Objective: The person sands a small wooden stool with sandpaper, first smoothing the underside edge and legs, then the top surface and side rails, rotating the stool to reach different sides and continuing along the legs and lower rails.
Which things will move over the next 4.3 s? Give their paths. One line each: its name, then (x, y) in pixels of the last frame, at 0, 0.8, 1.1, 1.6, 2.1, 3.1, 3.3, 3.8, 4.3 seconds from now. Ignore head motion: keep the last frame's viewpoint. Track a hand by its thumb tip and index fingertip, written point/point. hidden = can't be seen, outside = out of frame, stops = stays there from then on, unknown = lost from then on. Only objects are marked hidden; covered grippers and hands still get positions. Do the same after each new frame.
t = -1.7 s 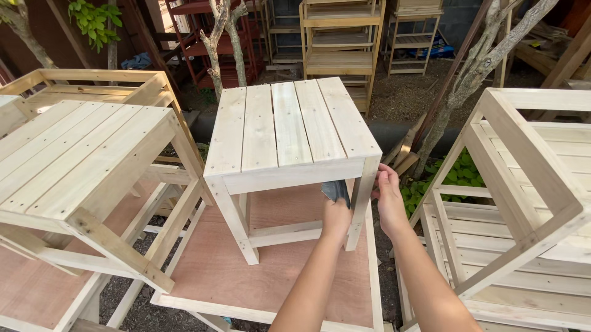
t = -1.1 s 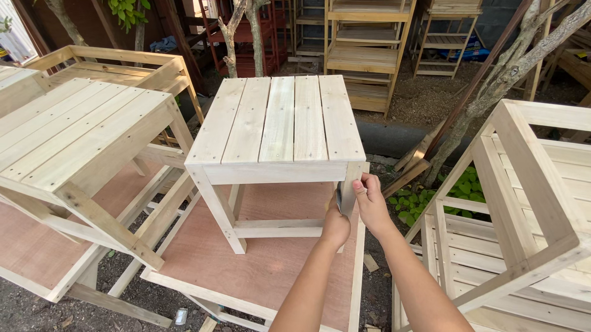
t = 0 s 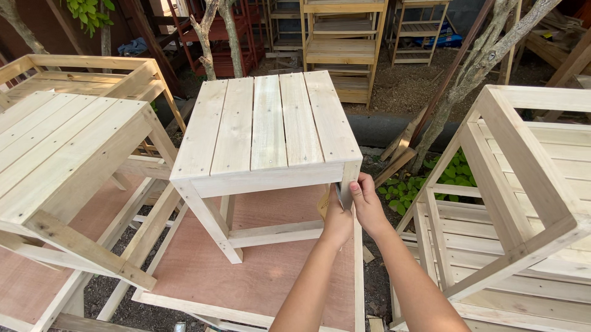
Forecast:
folded sandpaper sheet: (334, 198) (331, 200) (329, 207) (326, 199) (324, 216) (331, 202) (326, 219) (332, 196) (326, 214)
left hand: (348, 202)/(340, 183) (353, 197)/(344, 182) (344, 212)/(336, 182) (343, 203)/(348, 187) (343, 208)/(342, 188) (348, 211)/(337, 187) (344, 219)/(329, 186) (350, 201)/(341, 178) (353, 200)/(333, 171)

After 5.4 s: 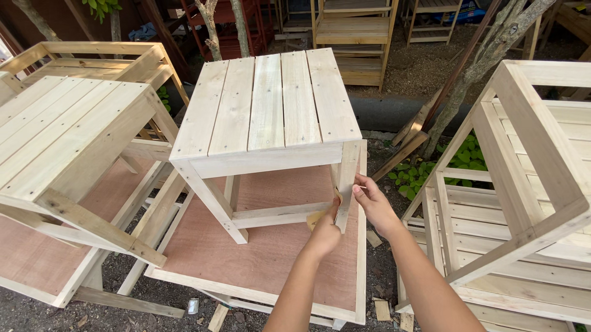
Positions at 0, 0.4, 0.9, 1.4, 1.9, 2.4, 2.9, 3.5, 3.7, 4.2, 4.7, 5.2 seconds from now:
small slatted wooden stool: (267, 136) (268, 134) (276, 135) (277, 119) (273, 114) (277, 111) (282, 111) (282, 112) (281, 111) (279, 114) (279, 110) (275, 115)
folded sandpaper sheet: (323, 212) (356, 222) (357, 153) (366, 149) (364, 127) (368, 135) (374, 143) (372, 136) (372, 138) (371, 92) (366, 89) (368, 132)
left hand: (338, 220)/(338, 195) (344, 222)/(351, 214) (292, 150)/(295, 149) (296, 110)/(302, 113) (286, 72)/(292, 80) (292, 68)/(299, 74) (298, 69)/(302, 74) (298, 71)/(304, 74) (298, 72)/(304, 77) (294, 73)/(301, 77) (294, 76)/(301, 80) (292, 81)/(298, 86)
right hand: (352, 187)/(350, 177) (362, 214)/(356, 209) (337, 180)/(355, 149) (342, 163)/(347, 132) (332, 150)/(336, 121) (334, 146)/(342, 118) (340, 144)/(349, 114) (336, 144)/(349, 118) (338, 143)/(350, 117) (339, 114)/(351, 84) (339, 109)/(356, 76) (366, 118)/(361, 106)

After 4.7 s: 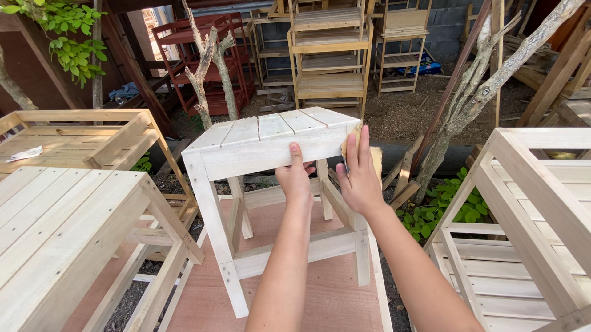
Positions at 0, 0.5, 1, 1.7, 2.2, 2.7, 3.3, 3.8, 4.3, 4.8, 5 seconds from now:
small slatted wooden stool: (276, 176) (272, 181) (275, 190) (285, 205) (294, 200) (295, 193) (286, 200) (283, 200) (294, 197) (297, 198) (305, 193)
folded sandpaper sheet: (365, 155) (369, 194) (368, 216) (368, 225) (382, 199) (350, 204) (355, 195) (334, 210) (369, 166) (375, 207) (368, 202)
left hand: (293, 145)/(298, 147) (291, 150)/(295, 152) (292, 170)/(298, 169) (312, 209)/(310, 206) (242, 232)/(209, 237) (227, 204)/(234, 204) (240, 217)/(242, 221) (247, 195)/(243, 194) (305, 203)/(282, 227) (283, 230)/(280, 190) (284, 218)/(289, 184)
right hand: (340, 174)/(354, 143) (367, 182)/(358, 168) (360, 200)/(367, 176) (347, 221)/(366, 190) (338, 205)/(347, 179) (327, 208)/(352, 187) (348, 189)/(350, 171) (326, 207)/(339, 183) (368, 178)/(363, 159) (356, 216)/(332, 183) (350, 206)/(336, 176)

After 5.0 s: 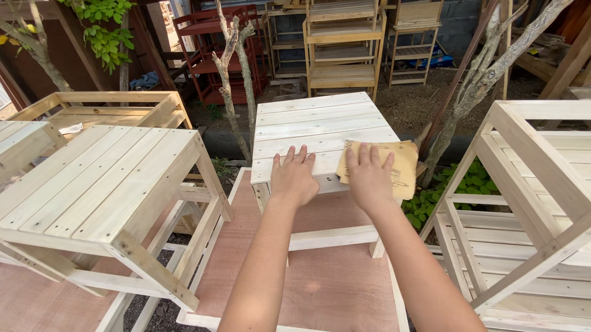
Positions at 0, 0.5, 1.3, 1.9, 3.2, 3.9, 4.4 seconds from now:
folded sandpaper sheet: (380, 168) (356, 175) (384, 166) (384, 162) (410, 162) (348, 176) (368, 163)
right hand: (364, 172)/(351, 145) (349, 172)/(341, 148) (374, 175)/(360, 148) (368, 175)/(345, 150) (388, 175)/(370, 148) (341, 181)/(335, 158) (359, 174)/(339, 153)

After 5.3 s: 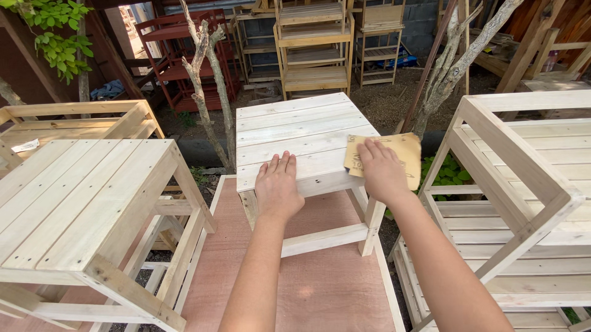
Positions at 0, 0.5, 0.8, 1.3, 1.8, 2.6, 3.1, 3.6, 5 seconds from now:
folded sandpaper sheet: (384, 160) (398, 160) (366, 162) (393, 160) (398, 161) (398, 165) (400, 165) (365, 175) (379, 171)
right hand: (366, 171)/(354, 144) (372, 168)/(363, 141) (356, 183)/(333, 154) (376, 173)/(355, 146) (369, 168)/(362, 141) (373, 178)/(368, 146) (380, 186)/(384, 145) (349, 200)/(346, 152) (345, 168)/(374, 139)

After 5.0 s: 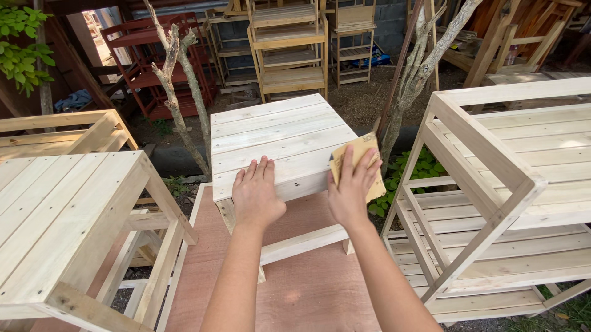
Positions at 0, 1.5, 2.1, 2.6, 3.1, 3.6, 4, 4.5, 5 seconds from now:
folded sandpaper sheet: (358, 167) (370, 167) (361, 167) (359, 166) (366, 163) (359, 157) (383, 157) (385, 165) (350, 170)
left hand: (266, 196)/(267, 161) (267, 188)/(269, 165) (270, 169)/(257, 153) (278, 166)/(269, 150) stops
right hand: (325, 166)/(352, 136) (337, 155)/(369, 139) (330, 159)/(360, 139) (329, 158)/(358, 140) (340, 151)/(369, 134) (327, 151)/(350, 129) (356, 144)/(375, 130) (337, 157)/(352, 146) (315, 179)/(311, 156)

